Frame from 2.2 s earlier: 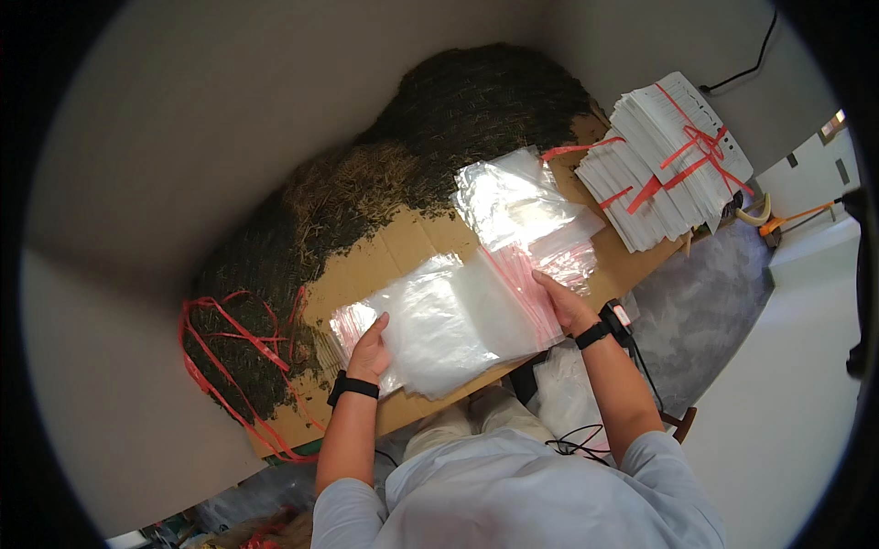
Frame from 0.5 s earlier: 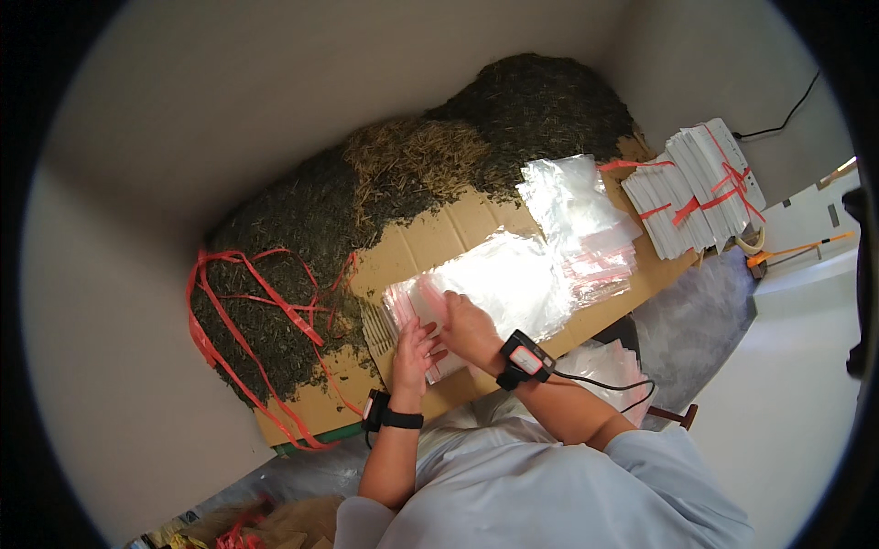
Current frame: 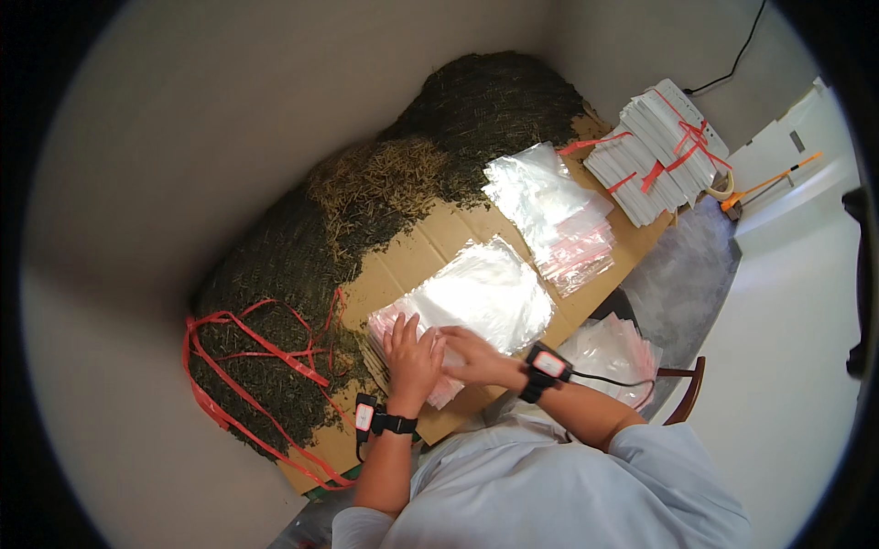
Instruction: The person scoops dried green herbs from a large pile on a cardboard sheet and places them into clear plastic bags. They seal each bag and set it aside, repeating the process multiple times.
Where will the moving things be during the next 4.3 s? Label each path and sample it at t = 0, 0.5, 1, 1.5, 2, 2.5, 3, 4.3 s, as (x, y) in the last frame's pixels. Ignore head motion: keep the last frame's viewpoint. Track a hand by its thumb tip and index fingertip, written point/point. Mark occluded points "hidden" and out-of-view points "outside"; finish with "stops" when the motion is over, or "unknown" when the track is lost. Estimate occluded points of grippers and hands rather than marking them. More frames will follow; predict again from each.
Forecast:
stack of clear zip bags: (474, 305) (470, 313) (492, 307) (511, 282) (515, 262) stops
stack of clear zip bags: (549, 213) (549, 213) (549, 213) (549, 213) (552, 207) (554, 208) (563, 193) (585, 174)
left hand: (437, 347)/(433, 328) (433, 276)/(420, 258) (468, 277)/(458, 252) (464, 349)/(459, 316) (502, 328)/(494, 297) (547, 281)/(551, 294) (557, 292)/(556, 274) (551, 266)/(559, 240)
right hand: (445, 371)/(436, 336) (527, 335)/(548, 301) (512, 314)/(531, 290) (522, 269)/(525, 244) (566, 222)/(579, 203) (583, 238)/(589, 230) (570, 243)/(567, 229) (570, 227)/(562, 232)

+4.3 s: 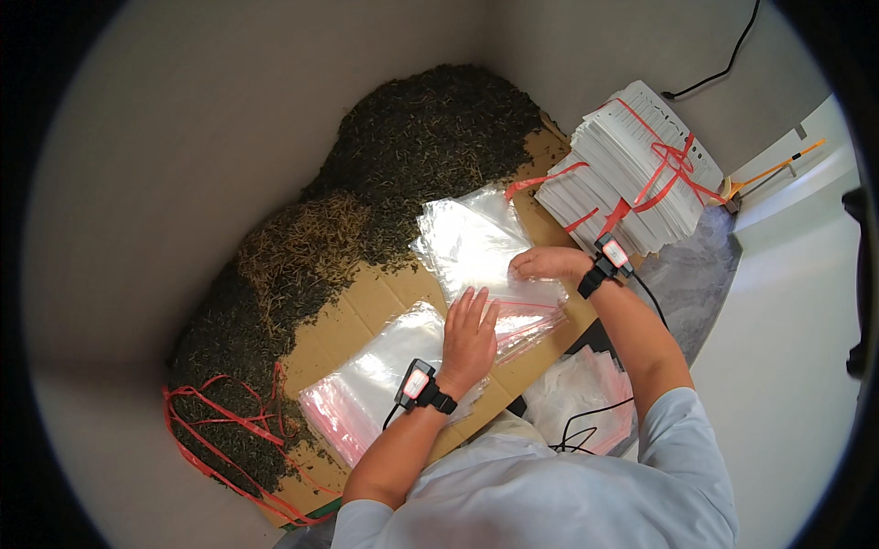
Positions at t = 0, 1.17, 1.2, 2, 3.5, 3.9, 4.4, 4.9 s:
thin bunch of clear zip bags: (483, 261) (477, 253) (477, 242) (486, 266) (560, 206) (517, 261) (481, 270) (483, 276)
few clear zip bags: hidden hidden hidden hidden (471, 280) (345, 233) hidden hidden
left hand: (487, 331)/(494, 305) (427, 329)/(445, 305) (426, 328)/(445, 305) (488, 323)/(490, 307) (499, 326)/(497, 320) (332, 291)/(338, 280) (480, 340)/(483, 329) (460, 333)/(464, 314)
right hand: (516, 279)/(509, 282) (506, 237)/(492, 217) (506, 211)/(492, 192) (510, 232)/(508, 234) (600, 166)/(601, 170) (541, 203)/(533, 218) (503, 260)/(492, 265) (507, 292)/(515, 264)

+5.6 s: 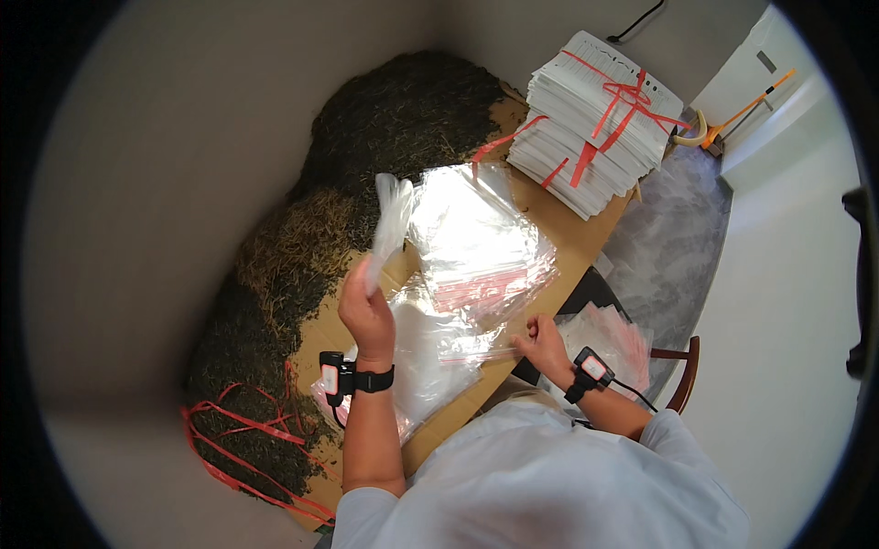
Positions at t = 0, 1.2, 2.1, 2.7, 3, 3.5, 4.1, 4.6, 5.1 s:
stack of clear zip bags: (477, 244) (477, 244) (470, 244) (485, 251) (481, 251) (499, 238) (496, 260) (521, 234) (533, 254)
thin bunch of clear zip bags: (389, 226) (340, 206) hidden hidden hidden hidden hidden hidden hidden
single clear zip bag: (474, 340) (516, 249) hidden hidden hidden hidden hidden hidden hidden
left hand: (376, 280)/(374, 261) (281, 231)/(286, 224) (418, 255)/(391, 252) (467, 269)/(437, 252) (469, 271)/(441, 253) (449, 310)/(443, 298) (462, 298)/(455, 286) (453, 299)/(458, 282) (457, 285)/(476, 281)
right hand: (517, 339)/(531, 324) (472, 303)/(470, 266) (516, 221)/(526, 216) (505, 247)/(505, 247) (503, 264)/(496, 244) (533, 252)/(526, 247) (502, 304)/(497, 289) (564, 233)/(550, 217) (571, 252)/(566, 235)

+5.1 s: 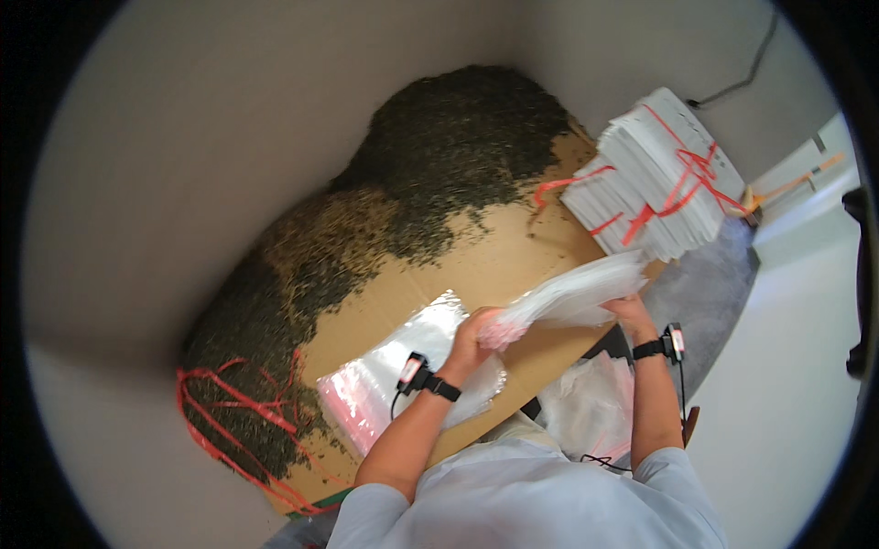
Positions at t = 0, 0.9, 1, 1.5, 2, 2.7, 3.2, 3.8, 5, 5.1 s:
stack of clear zip bags: (566, 298) (415, 376) (405, 378) (397, 379) (402, 377) (408, 363) stops
left hand: (487, 314)/(507, 314) (383, 412)/(343, 391) (382, 416)/(343, 390) (362, 412)/(324, 388) (361, 410)/(318, 385) (317, 422)/(297, 400) (407, 490)/(420, 479) (529, 420)/(527, 411) (544, 410)/(544, 407) (553, 406)/(555, 403)
right hand: (602, 303)/(601, 285) (471, 352)/(482, 322) (459, 359)/(469, 327) (442, 358)/(448, 329) (460, 349)/(467, 324) (468, 340)/(474, 317) (500, 385)/(500, 371) (609, 430)/(612, 427) (603, 441)/(621, 459) (597, 440)/(615, 460)

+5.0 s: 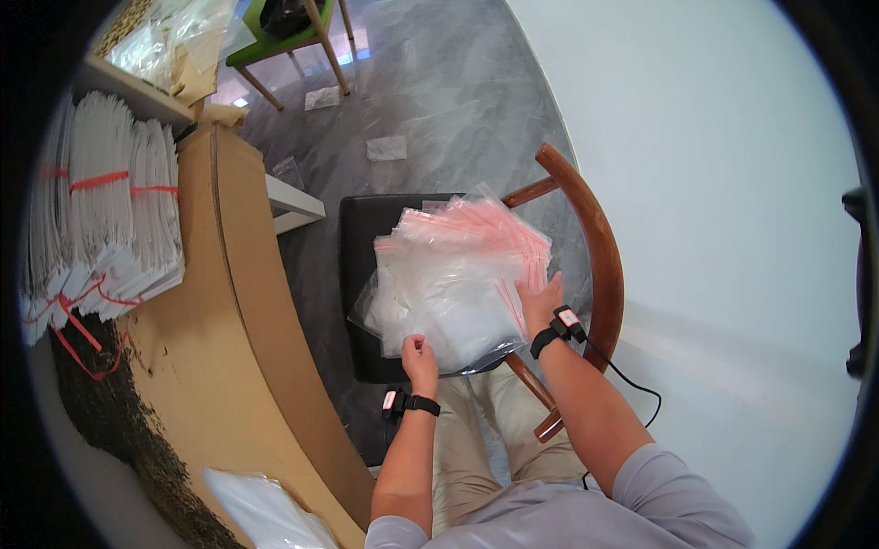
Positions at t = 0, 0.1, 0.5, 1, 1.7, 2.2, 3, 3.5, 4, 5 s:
bunch of clear zip bags: (470, 323) (469, 319) (466, 320) (461, 315) (483, 306) (480, 302) (477, 300) (468, 304) (456, 297) (343, 395)
left hand: (424, 344)/(421, 341) (424, 331)/(423, 326) (421, 332)/(415, 315) (490, 345)/(484, 322) (484, 320)/(483, 309) (490, 316)/(486, 305) (433, 309)/(438, 298) (405, 320)/(401, 306) (459, 304)/(452, 293) (348, 420)/(329, 395)
right hand: (515, 284)/(557, 269) (509, 289)/(554, 273) (511, 302)/(550, 278) (512, 305)/(530, 297) (501, 294)/(495, 299) (494, 294)/(489, 290) (505, 289)/(502, 280) (522, 281)/(524, 272) (466, 331)/(458, 315) (452, 349)/(465, 328)

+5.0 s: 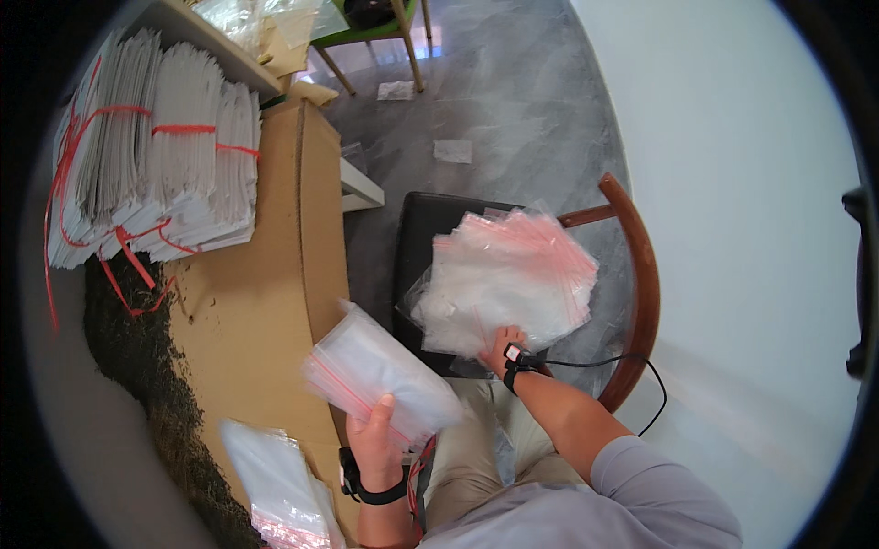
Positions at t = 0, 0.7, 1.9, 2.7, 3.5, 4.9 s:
bunch of clear zip bags: (385, 373) (446, 371) (307, 515) (295, 492) (286, 495) (286, 495)
left hand: (386, 396)/(371, 371) (447, 398)/(438, 373) outside/(270, 527) (306, 533)/(285, 529) (335, 513)/(314, 499) (472, 339)/(471, 327)
right hand: (486, 353)/(502, 335) (482, 393)/(469, 364) (304, 492)/(306, 469) (285, 451)/(257, 435) (287, 455)/(262, 439) (556, 289)/(562, 275)

